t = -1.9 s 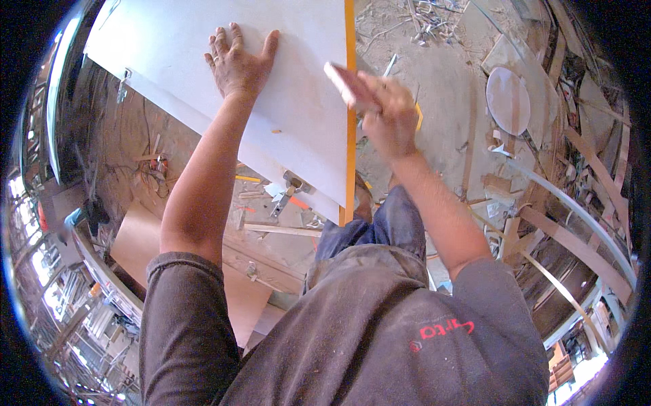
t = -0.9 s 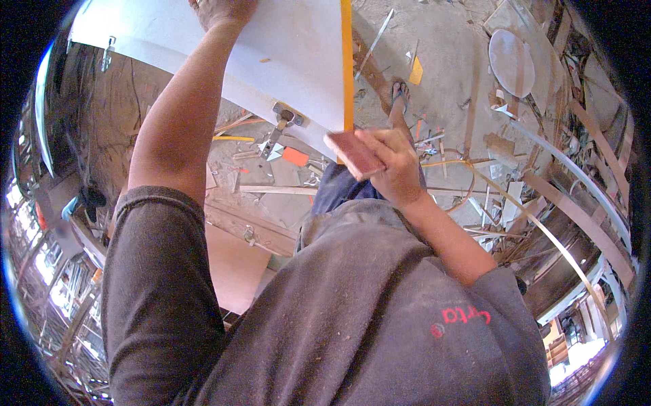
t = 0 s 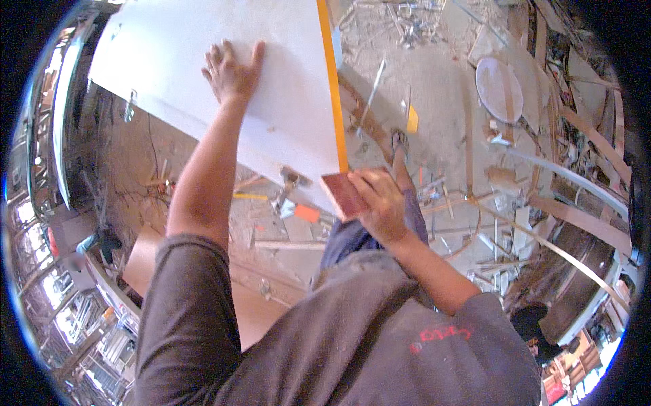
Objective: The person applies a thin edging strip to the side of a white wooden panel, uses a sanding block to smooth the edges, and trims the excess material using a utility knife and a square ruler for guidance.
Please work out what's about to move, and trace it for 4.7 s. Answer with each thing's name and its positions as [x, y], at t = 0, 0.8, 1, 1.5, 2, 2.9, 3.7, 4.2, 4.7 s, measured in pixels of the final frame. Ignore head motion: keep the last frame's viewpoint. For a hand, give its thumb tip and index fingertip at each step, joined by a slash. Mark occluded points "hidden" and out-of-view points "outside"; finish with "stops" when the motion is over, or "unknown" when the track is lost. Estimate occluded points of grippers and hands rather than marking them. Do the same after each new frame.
wooden sanding block: [345, 195] outside outside outside [321, 64] [489, 152] outside stops
left hand: [263, 48]/[222, 42] [262, 54]/[223, 47] [262, 52]/[221, 46] [263, 52]/[224, 46] [269, 43]/[226, 37] [262, 47]/[221, 44] [261, 66]/[223, 50] [261, 62]/[220, 50] [273, 4]/outside
right hand: [361, 194]/[356, 172] [346, 5]/outside outside outside [354, 72]/[336, 58] [477, 154]/[485, 140] outside outside outside

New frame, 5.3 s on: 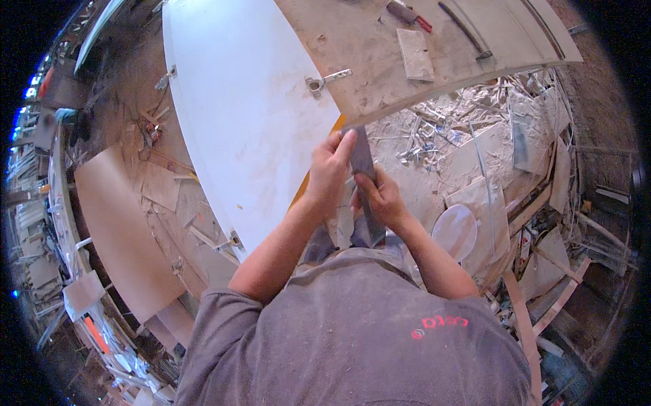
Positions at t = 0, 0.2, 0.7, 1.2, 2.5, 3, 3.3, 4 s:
metal try square with blue handle: [366, 188] [379, 166] [360, 161] [363, 162] [365, 161] [361, 159] [358, 156] [355, 159]
left hand: [344, 133]/[350, 133] [308, 92]/[285, 86] [344, 100]/[294, 70] [346, 102]/[299, 70] [340, 99]/[298, 70] unknown
right hand: [356, 180]/[354, 173] [367, 148]/[372, 138] [348, 140]/[351, 126] [350, 141]/[353, 126] [348, 141]/[353, 134] [350, 143]/[350, 133] [348, 139]/[347, 130] [347, 138]/[347, 130]

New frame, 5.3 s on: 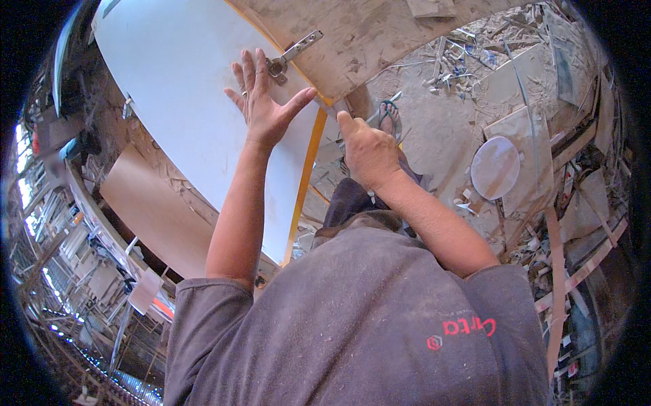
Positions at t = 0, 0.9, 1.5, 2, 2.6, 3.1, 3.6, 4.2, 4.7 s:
metal try square with blue handle: [351, 132] [358, 139] [361, 142] [375, 133] [394, 235] [376, 262] [379, 259] [302, 259] [304, 256]
right hand: [348, 133]/[346, 121] [353, 125]/[351, 117] [352, 126]/[348, 114] [365, 121]/[367, 114] [382, 221]/[379, 213] [358, 249]/[361, 240] [364, 248]/[370, 237] [299, 259]/[298, 252] [301, 257]/[301, 249]

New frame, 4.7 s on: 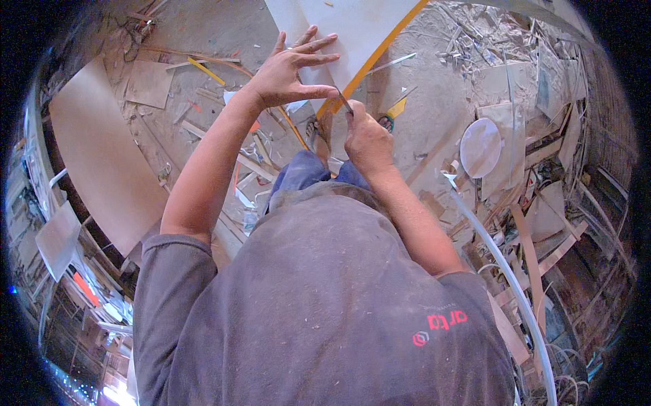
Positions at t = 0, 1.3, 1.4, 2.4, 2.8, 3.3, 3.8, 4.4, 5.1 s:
metal try square with blue handle: [353, 118] [349, 122] [348, 121] [369, 112] [357, 112] [355, 108] [354, 104] [433, 161] [479, 76]
left hand: [332, 95]/[337, 59] [335, 93]/[336, 60] [335, 93]/[336, 60] [341, 84]/[338, 57] [346, 92]/[341, 59] [347, 89]/[344, 57] [348, 83]/[344, 55] [357, 90]/[364, 55] [442, 57]/[428, 25]
right hand: [350, 116]/[352, 105] [349, 121]/[349, 109] [349, 120]/[349, 108] [363, 113]/[368, 106] [355, 118]/[359, 109] [354, 115]/[358, 103] [350, 110]/[358, 103] [433, 132]/[437, 131] [495, 51]/[488, 51]

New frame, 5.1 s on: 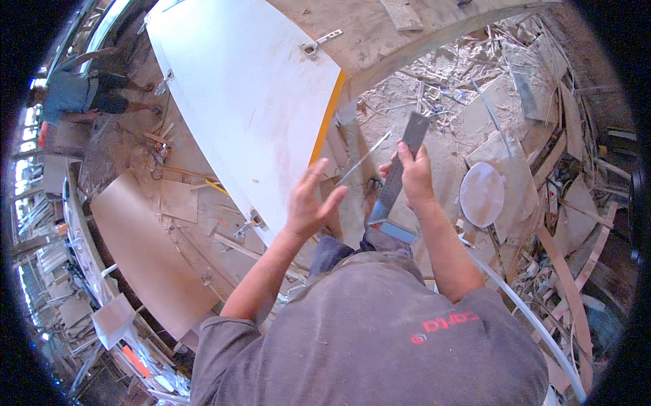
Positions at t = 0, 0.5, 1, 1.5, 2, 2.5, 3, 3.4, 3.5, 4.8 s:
metal try square with blue handle: [395, 181] [368, 180] [393, 171] [370, 131] [370, 122] [373, 113] [370, 123] [372, 132] [366, 132] [362, 154]
left hand: [344, 193]/[328, 166] [350, 185]/[350, 187] [278, 106]/[266, 87] [276, 114]/[268, 92] stops
right hand: [403, 145]/[401, 146] [416, 174]/[433, 154] [379, 182]/[380, 185] [363, 137]/[365, 142] [368, 128]/[375, 131] [374, 119]/[377, 126] [368, 130]/[371, 131] [363, 141]/[364, 144] [361, 141]/[364, 145] [353, 164]/[357, 168]

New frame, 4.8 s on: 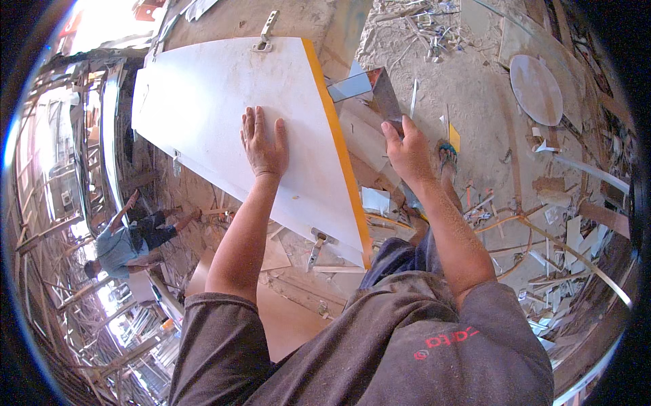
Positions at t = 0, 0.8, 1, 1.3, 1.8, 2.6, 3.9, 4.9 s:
metal try square with blue handle: [389, 106] [396, 121] [397, 127] [404, 134] [420, 148] [411, 164] [415, 186] [417, 195]
right hand: [386, 122]/[395, 125] [392, 140]/[401, 140] [394, 146]/[403, 145] [397, 156]/[405, 156] [403, 169]/[410, 169] [406, 183]/[411, 181] [409, 206]/[415, 203] [410, 215]/[415, 214]

